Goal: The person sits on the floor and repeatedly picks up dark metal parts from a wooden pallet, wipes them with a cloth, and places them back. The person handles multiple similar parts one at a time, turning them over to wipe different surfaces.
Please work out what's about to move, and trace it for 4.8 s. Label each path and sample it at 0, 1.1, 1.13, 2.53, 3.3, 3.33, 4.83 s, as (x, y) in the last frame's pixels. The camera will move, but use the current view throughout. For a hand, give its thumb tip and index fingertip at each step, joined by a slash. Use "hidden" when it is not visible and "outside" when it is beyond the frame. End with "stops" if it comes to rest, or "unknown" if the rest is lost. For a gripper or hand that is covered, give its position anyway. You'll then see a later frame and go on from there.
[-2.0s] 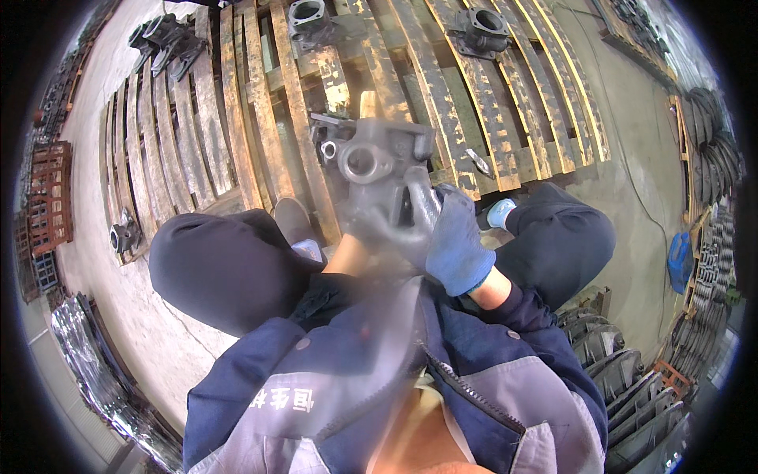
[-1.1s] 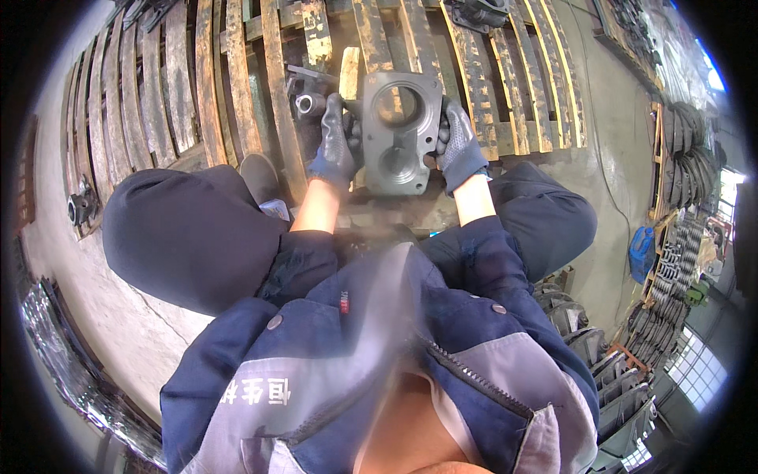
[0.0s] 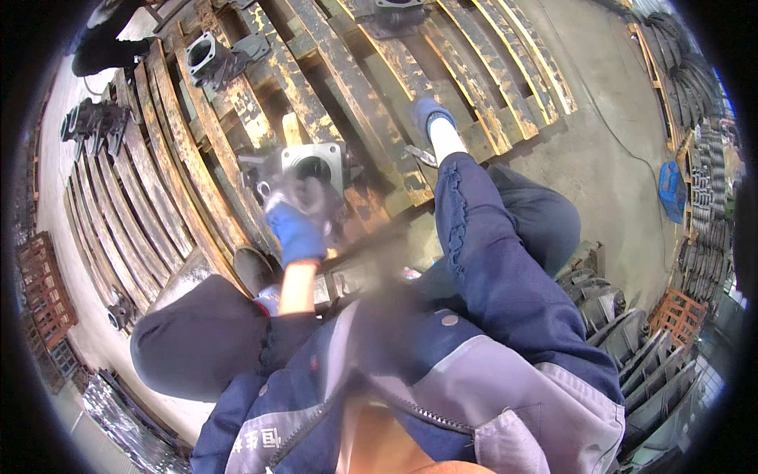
dark cast metal housing with flanges: (313, 184) (310, 205) (310, 204) (345, 165) (342, 160) (342, 160) (332, 169)
steel hammer with dark handle: hidden (385, 105) (385, 104) (364, 150) (377, 142) (373, 147) (359, 158)
left hand: (317, 187)/(296, 178) (339, 214)/(318, 213) (340, 213)/(319, 213) (332, 190)/(325, 171) (320, 177)/(321, 162) (323, 179)/(320, 163) (322, 184)/(321, 165)
right hand: (414, 125)/(416, 120) (382, 124)/(388, 122) (382, 124)/(388, 121) (380, 172)/(370, 175) (375, 172)/(373, 168) (374, 172)/(373, 169) (369, 176)/(371, 177)

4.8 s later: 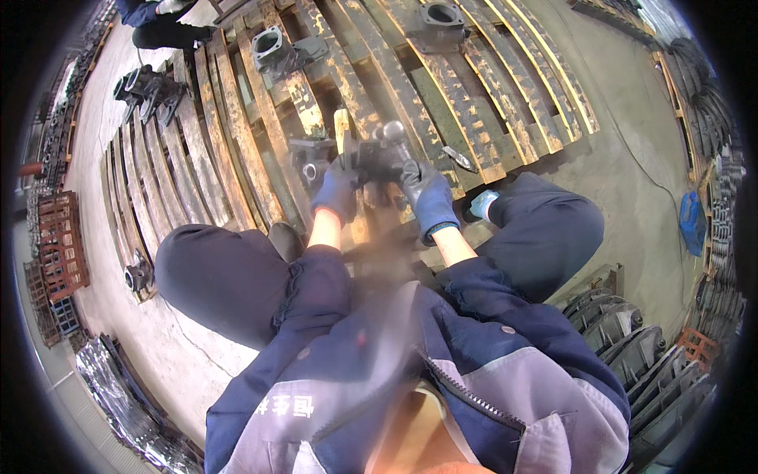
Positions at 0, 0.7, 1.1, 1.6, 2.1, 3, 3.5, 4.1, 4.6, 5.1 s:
dark cast metal housing with flanges: (374, 161) (372, 160) (374, 159) (377, 155) (369, 155) (369, 159) (335, 128) (258, 94) stops
dark cast metal housing with flanges: (437, 27) (437, 27) (437, 27) (437, 27) (437, 27) (437, 27) (437, 27) (437, 27) (442, 27) (429, 55)
steel hammer with dark handle: (402, 150) (398, 157) (403, 152) (460, 95) (391, 107) (409, 116) (514, 116) (520, 141) (566, 154) (560, 149)
left hand: (364, 174)/(365, 157) (356, 170)/(363, 152) (361, 173)/(359, 157) (361, 168)/(362, 155) (364, 165)/(364, 150) (364, 170)/(366, 156) (329, 140)/(321, 127) (248, 102)/(255, 87) (450, 27)/(440, 14) (434, 54)/(429, 44)
right hand: (409, 166)/(410, 169) (403, 163)/(412, 172) (405, 167)/(406, 177) (443, 91)/(436, 90) (376, 101)/(372, 99) (385, 107)/(384, 104) (493, 94)/(485, 94) (521, 118)/(502, 126) (572, 120)/(551, 130) (569, 114)/(546, 116)

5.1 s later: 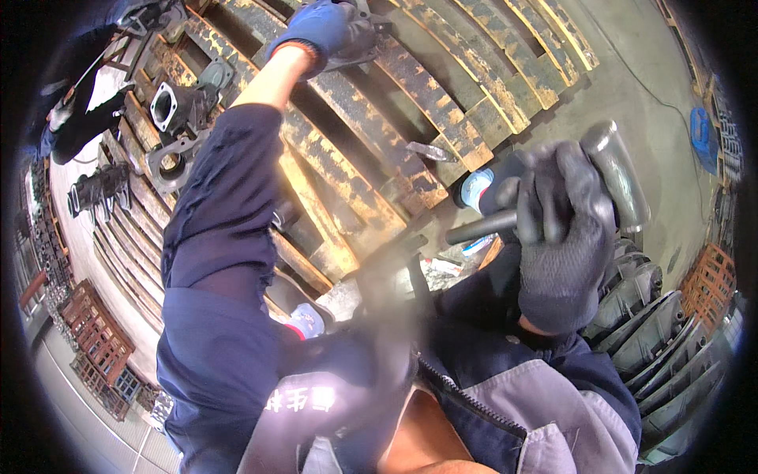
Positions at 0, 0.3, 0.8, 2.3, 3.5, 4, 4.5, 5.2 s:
dark cast metal housing with flanges: (351, 33) (338, 113) (330, 164) (360, 133) (331, 242) (347, 238) (365, 203) (358, 211)
steel hammer with dark handle: (563, 204) (510, 149) (477, 116) (479, 126) hidden hidden hidden hidden
left hand: (358, 28)/(348, 15) (343, 133)/(341, 123) (340, 203)/(331, 189) (304, 150)/(314, 155) (289, 251)/(314, 235) (289, 252)/(320, 224) (292, 253)/(325, 240) (287, 249)/(316, 225)
right hand: (583, 156)/(542, 151) (507, 121)/(500, 111) (466, 121)/(473, 118) (408, 145)/(408, 126) (367, 224)/(380, 205) (385, 237)/(404, 216) (415, 199)/(411, 150) (423, 212)/(409, 167)

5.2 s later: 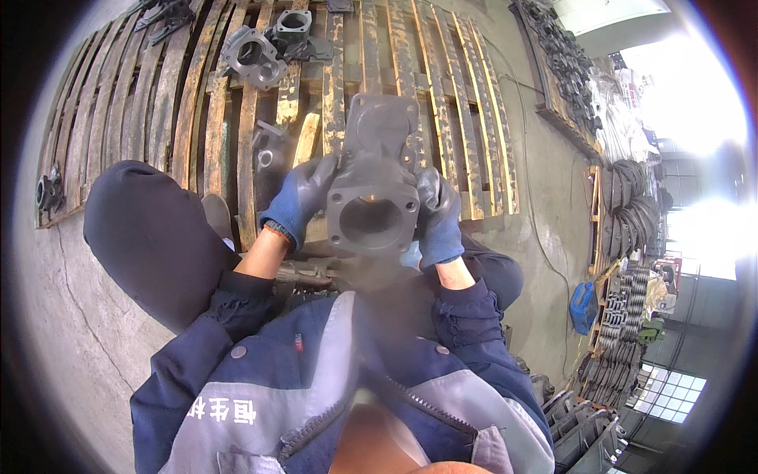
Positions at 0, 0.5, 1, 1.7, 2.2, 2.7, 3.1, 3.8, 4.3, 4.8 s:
dark cast metal housing with flanges: (375, 178) (386, 174) (388, 185) (398, 171) (388, 168) (388, 180) (397, 181) (395, 173) (355, 168) (320, 170)
left hand: (334, 154)/(339, 167) (338, 156)/(339, 184) (338, 190)/(344, 180) (343, 166)/(346, 176) (331, 154)/(340, 175) (344, 182)/(345, 181) (342, 166)/(346, 189) (322, 142)/(355, 163) (315, 145)/(332, 145) (288, 173)/(314, 171)
right hand: (402, 209)/(414, 178) (420, 185)/(416, 175) (432, 182)/(424, 185) (448, 164)/(429, 163) (442, 162)/(432, 164) (435, 165)/(430, 177) (441, 176)/(440, 177) (434, 185)/(439, 172) (408, 184)/(403, 164) (354, 219)/(373, 176)

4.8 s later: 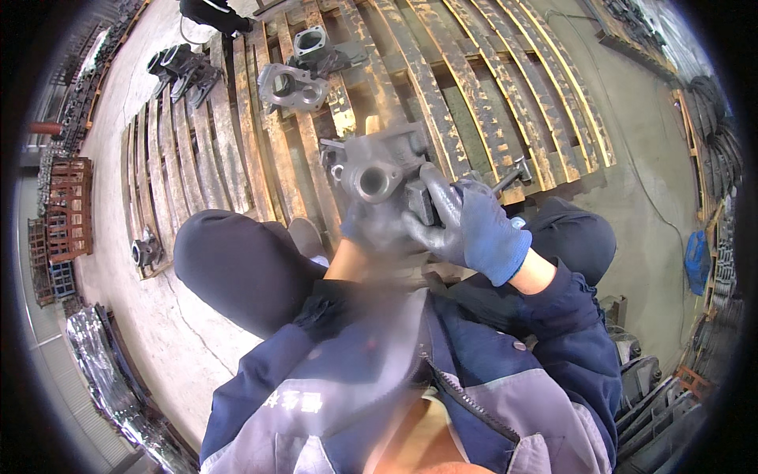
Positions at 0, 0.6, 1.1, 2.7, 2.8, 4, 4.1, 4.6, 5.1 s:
dark cast metal housing with flanges: (381, 175) (409, 152) (427, 183) (389, 153) (387, 151) (397, 158) stops
small metal putty scraper: hidden hidden hidden hidden hidden hidden hidden (484, 205) (468, 200)
left hand: (358, 183)/(386, 173) (356, 158)/(382, 155) (362, 147)/(379, 166) (343, 150)/(362, 152) (344, 153)/(359, 154) (382, 162)/(379, 166) (382, 163)/(378, 166) (379, 171)/(374, 170) (379, 164)/(377, 171)
right hand: (416, 222)/(423, 173) (452, 166)/(451, 149) (469, 155)/(469, 164) (408, 150)/(403, 148) (402, 152)/(398, 150) (513, 198)/(519, 199) (502, 186)/(510, 187) (486, 186)/(489, 184) (459, 193)/(462, 187)

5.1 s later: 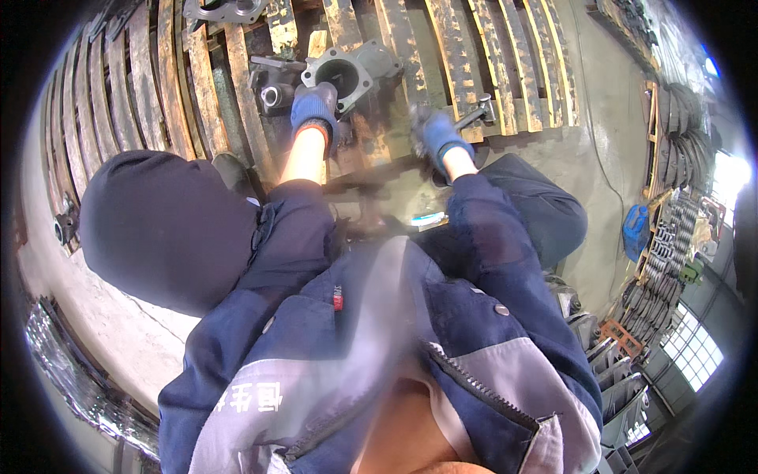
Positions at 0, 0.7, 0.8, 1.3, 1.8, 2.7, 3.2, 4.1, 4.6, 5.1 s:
small metal putty scraper: (419, 133) hidden hidden hidden (407, 133) (402, 93) (404, 96) (406, 100) (404, 98) hidden
right hand: (410, 125)/(413, 118) (401, 172)/(400, 167) (401, 171)/(400, 168) (393, 177)/(391, 175) (400, 137)/(399, 122) (406, 75)/(401, 68) (397, 81)/(396, 80) (403, 83)/(400, 78) (398, 76)/(401, 72) (397, 76)/(395, 74)

